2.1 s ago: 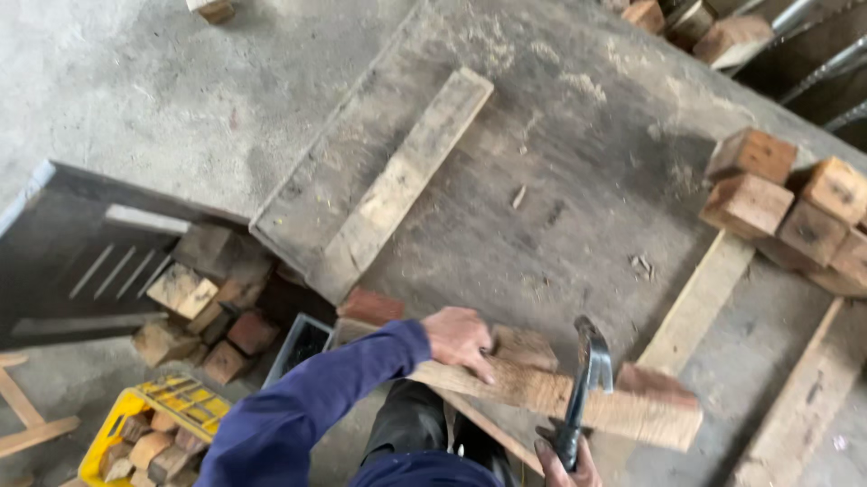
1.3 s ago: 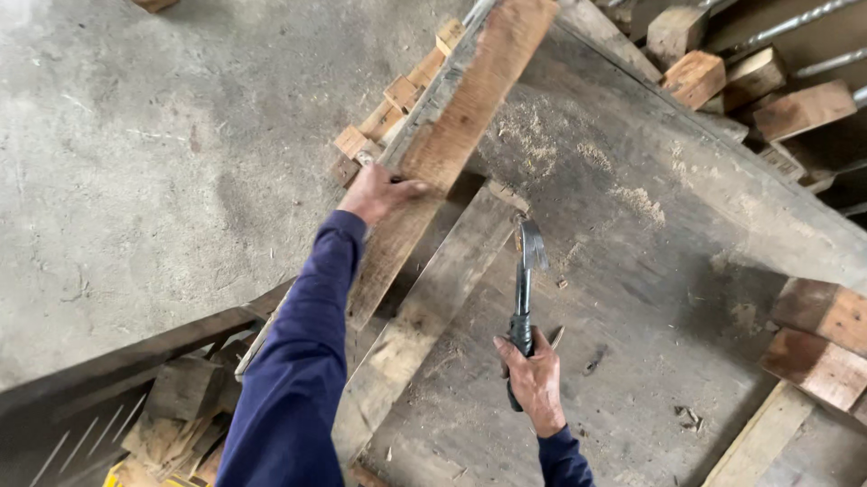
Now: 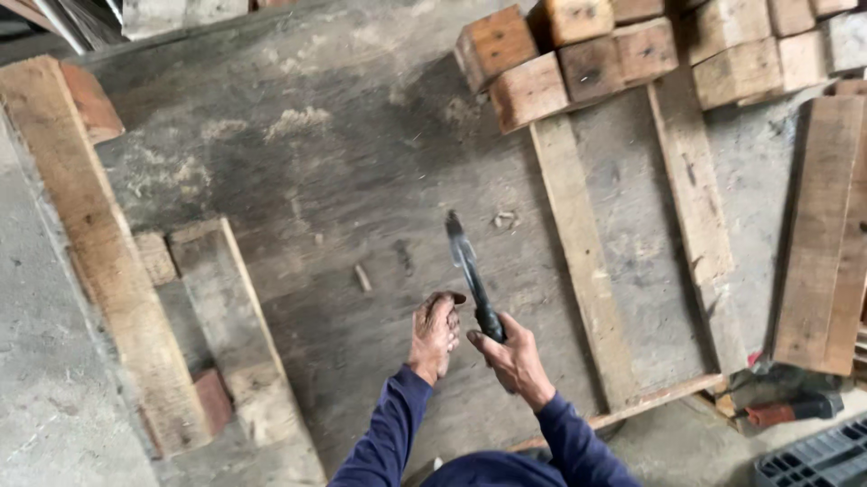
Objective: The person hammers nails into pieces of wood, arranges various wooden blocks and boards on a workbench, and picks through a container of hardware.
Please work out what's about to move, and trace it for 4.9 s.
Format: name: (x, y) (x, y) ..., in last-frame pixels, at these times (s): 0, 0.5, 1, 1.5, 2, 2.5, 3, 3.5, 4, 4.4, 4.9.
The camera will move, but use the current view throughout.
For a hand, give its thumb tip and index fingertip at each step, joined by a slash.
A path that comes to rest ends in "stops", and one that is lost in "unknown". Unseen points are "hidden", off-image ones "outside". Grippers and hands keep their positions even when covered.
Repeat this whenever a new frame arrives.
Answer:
claw hammer with black handle: (474, 284) (620, 128) outside outside (624, 171) (564, 368) (601, 413) outside (491, 461) stops
light pinkish wooden block: (528, 92) (528, 92) outside outside (481, 211) (409, 446) (422, 462) (428, 459) (426, 451) (426, 446) (448, 420)
dark brown wooden block: (592, 70) (592, 70) (592, 70) outside (533, 189) (464, 416) (478, 431) (478, 431) (468, 427) (566, 384) (549, 379)
reddish-orange wooden block: (645, 51) (645, 51) outside outside (624, 97) (526, 396) (525, 468) stops
left hand: (449, 293)/(459, 298) (495, 84)/(470, 96) (483, 11)/(456, 30) (491, 17)/(472, 41) (478, 221)/(463, 224) (402, 461)/(403, 464) outside outside/(389, 433) outside/(389, 425) (435, 482)/(389, 424) (456, 451)/(413, 390)
right hand: (470, 335)/(478, 323) (594, 165)/(599, 156) outside outside (605, 182)/(601, 171) (547, 389)/(540, 371) (587, 437)/(602, 440) outside (500, 464)/(463, 404) (577, 432)/(584, 357) (572, 408)/(545, 357)

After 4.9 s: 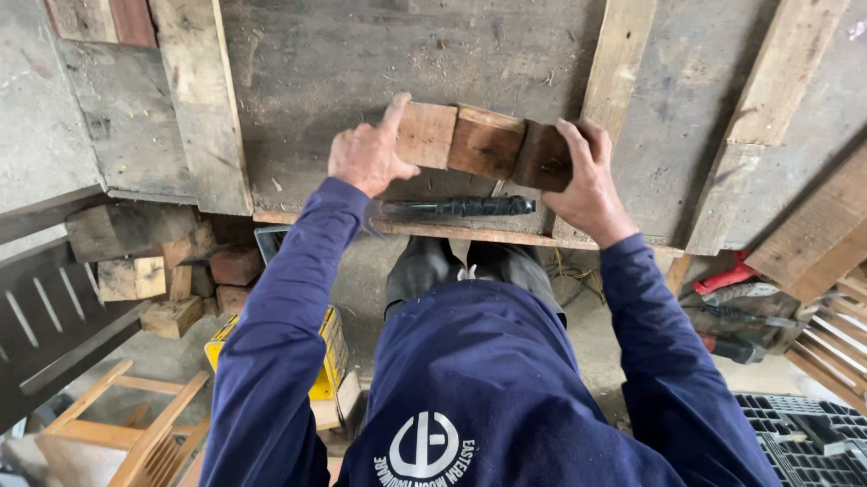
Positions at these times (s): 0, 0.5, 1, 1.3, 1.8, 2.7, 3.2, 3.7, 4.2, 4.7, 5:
light pinkish wooden block: (425, 135) (410, 134) (413, 136) (413, 131) (454, 118) (485, 145) (472, 146) stops
dark brown wooden block: (546, 157) (521, 158) (524, 151) (524, 151) (538, 153) (527, 153) (523, 148) (537, 166) (662, 235) (658, 216) (655, 227)
reddish-orange wooden block: (485, 142) (485, 142) (485, 142) (485, 142) (485, 142) (485, 142) (407, 142) (422, 153) (393, 139) stops
left hand: (418, 174)/(403, 91) (403, 173)/(386, 87) (403, 175)/(385, 92) (397, 167)/(384, 87) (442, 177)/(402, 84) (478, 190)/(464, 102) (402, 151)/(385, 146) (450, 177)/(409, 114) (539, 262)/(528, 229) (607, 269)/(595, 236) (600, 270)/(590, 236)
right hand: (549, 193)/(562, 124) (525, 195)/(529, 121) (528, 191)/(529, 118) (529, 188)/(525, 118) (546, 192)/(561, 120) (538, 179)/(544, 116) (529, 180)/(530, 112) (533, 195)/(546, 132) (669, 267)/(717, 215) (684, 257)/(699, 202) (673, 267)/(701, 210)

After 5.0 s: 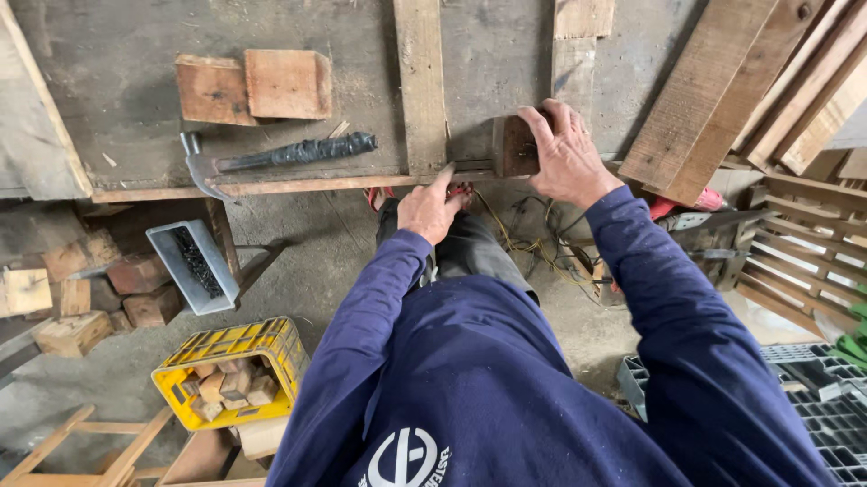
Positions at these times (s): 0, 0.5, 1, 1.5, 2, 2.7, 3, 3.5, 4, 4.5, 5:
claw hammer with black handle: (278, 156) (278, 156) (212, 147) outside outside stops
light pinkish wooden block: (287, 84) (287, 84) (287, 84) (287, 84) (350, 125) (358, 141) (363, 145) (366, 140) (363, 121) stops
dark brown wooden block: (520, 145) (524, 117) stops
reddish-orange wooden block: (214, 91) (214, 91) (214, 91) (228, 83) (276, 143) (293, 151) (296, 154) (266, 149) stops
flat brown wooden plank: (694, 92) (694, 92) (694, 92) (694, 92) (694, 92) (694, 92) (694, 92) (694, 92) (694, 92) (694, 92) outside
left hand: (464, 198)/(451, 165) (255, 189)/(223, 171) (186, 163)/(151, 122) (214, 136)/(173, 38) (254, 183)/(228, 108) (278, 188)/(252, 112) (282, 193)/(259, 117) (295, 199)/(246, 117) (336, 121)/(349, 148) (661, 84)/(656, 105) (654, 32)/(629, 37)
right hand: (527, 176)/(523, 101) (328, 189)/(315, 145) (280, 159)/(261, 125) (330, 43)/outside (352, 165)/(323, 81) (371, 183)/(335, 107) (374, 185)/(340, 113) (374, 178)/(352, 110) (367, 201)/(374, 148) (697, 95)/(759, 69) (643, 61)/(717, 33)

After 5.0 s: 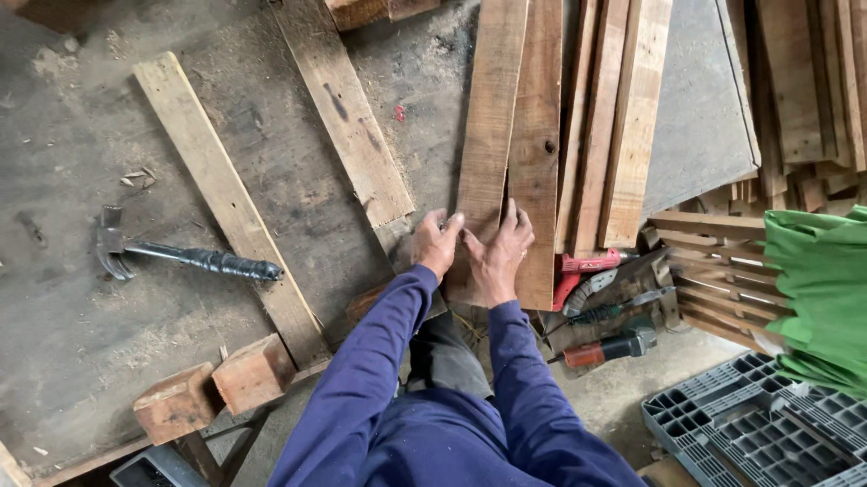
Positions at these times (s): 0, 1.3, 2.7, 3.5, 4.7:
flat brown wooden plank: (488, 129) (228, 393) (267, 394) (251, 385) (263, 378)
left hand: (463, 214)/(453, 215) (210, 451)/(200, 450) (143, 476)/(123, 475) (382, 363)/(345, 304) (388, 349)/(350, 299)
right hand: (466, 235)/(507, 201) (288, 408)/(248, 387) (313, 412)/(281, 380) (386, 338)/(371, 285) (385, 343)/(367, 289)

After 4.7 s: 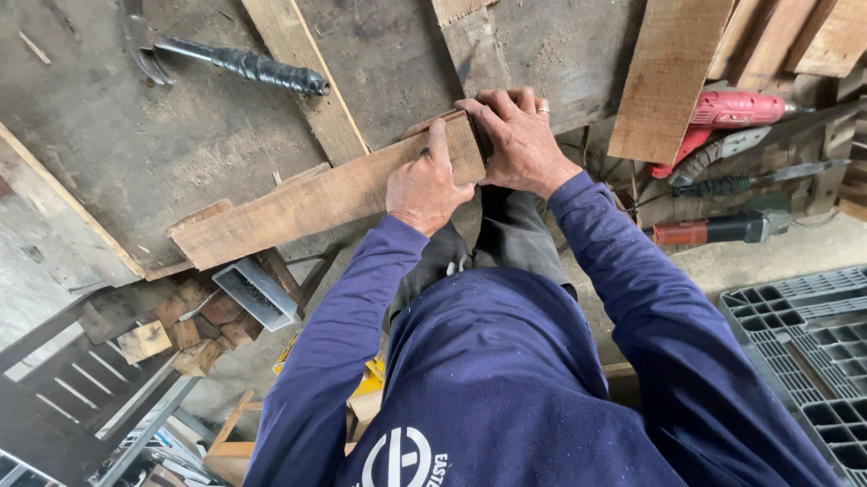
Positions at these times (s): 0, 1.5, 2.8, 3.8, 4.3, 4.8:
claw hammer with black handle: (228, 60) (242, 138) (531, 255) (531, 269) (501, 244) (491, 252)
dark brown wooden block: (454, 118) (436, 160) hidden hidden hidden hidden
flat brown wooden plank: (329, 198) (299, 228) (325, 202) (317, 208) stops
small bunch of nails: hidden (349, 218) (477, 142) (422, 115) (414, 115) (414, 117)
left hand: (472, 186)/(434, 115) (331, 189)/(339, 178) (483, 149)/(484, 135) (428, 121)/(437, 111) (419, 119)/(429, 108) (416, 118)/(424, 108)
right hand: (470, 178)/(460, 102) (366, 182)/(372, 156) (527, 296)/(527, 283) (530, 283)/(529, 276) (535, 272)/(532, 281) (528, 280)/(530, 273)

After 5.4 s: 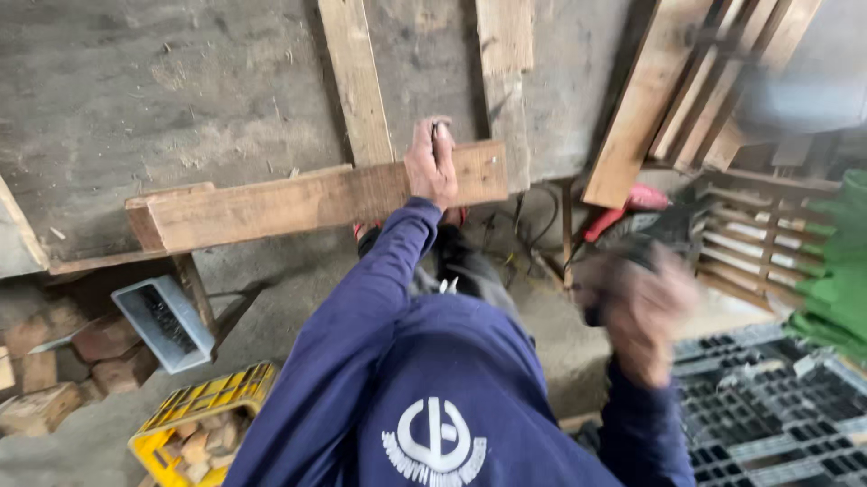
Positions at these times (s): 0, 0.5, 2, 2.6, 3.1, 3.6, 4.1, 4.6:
claw hammer with black handle: (684, 210) (718, 205) (523, 253) (560, 266) (623, 266) (697, 294) (639, 240) (639, 230)
small bunch of nails: (438, 129) (442, 132) (467, 182) (468, 181) (422, 147) (425, 143) (420, 144) (412, 136)
left hand: (443, 128)/(449, 121) (447, 123)/(454, 115) (479, 186)/(480, 175) (474, 180)/(481, 165) (427, 142)/(434, 137) (431, 144)/(437, 139) (429, 146)/(429, 137) (417, 143)/(422, 130)
right hand: (625, 291)/(611, 281) (625, 272)/(604, 260) (513, 279)/(515, 286) (546, 305)/(541, 311) (576, 319)/(564, 316) (649, 324)/(619, 301) (590, 292)/(578, 293) (574, 292)/(567, 277)

